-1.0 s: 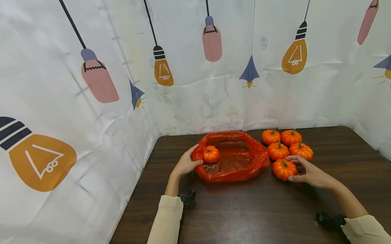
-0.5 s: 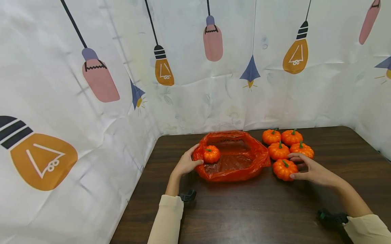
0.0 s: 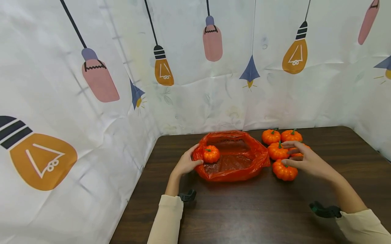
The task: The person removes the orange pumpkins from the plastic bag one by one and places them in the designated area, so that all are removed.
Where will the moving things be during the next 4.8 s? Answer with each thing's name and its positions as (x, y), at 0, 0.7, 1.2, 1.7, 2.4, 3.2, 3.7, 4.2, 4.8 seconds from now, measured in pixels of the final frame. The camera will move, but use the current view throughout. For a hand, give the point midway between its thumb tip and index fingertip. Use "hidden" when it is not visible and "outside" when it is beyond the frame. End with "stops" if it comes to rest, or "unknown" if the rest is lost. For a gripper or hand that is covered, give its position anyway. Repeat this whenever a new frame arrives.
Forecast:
small orange pumpkin: (211, 155) (211, 155) (211, 155) (211, 155) (211, 155) (212, 154) (212, 154) (215, 153) (218, 151)
right hand: (279, 154) (244, 154) (226, 153) (216, 153) (209, 152) (207, 153) (208, 153) (211, 153) (214, 151)

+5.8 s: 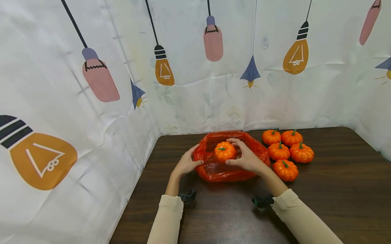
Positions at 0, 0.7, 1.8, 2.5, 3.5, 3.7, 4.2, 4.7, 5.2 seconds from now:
small orange pumpkin: (225, 152) (236, 151) (268, 151) (283, 152) (301, 158) (304, 158) (309, 162) (311, 168) (311, 171)
right hand: (220, 151) (233, 150) (266, 151) (283, 152) (301, 157) (304, 157) (310, 162) (311, 167) (310, 170)

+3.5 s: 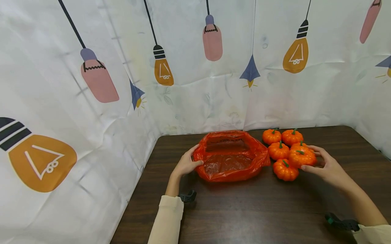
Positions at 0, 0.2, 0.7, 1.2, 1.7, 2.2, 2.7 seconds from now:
small orange pumpkin: (302, 157) (304, 158) (309, 161) (312, 167) (312, 171) stops
right hand: (302, 156) (304, 156) (310, 161) (311, 166) (311, 169) stops

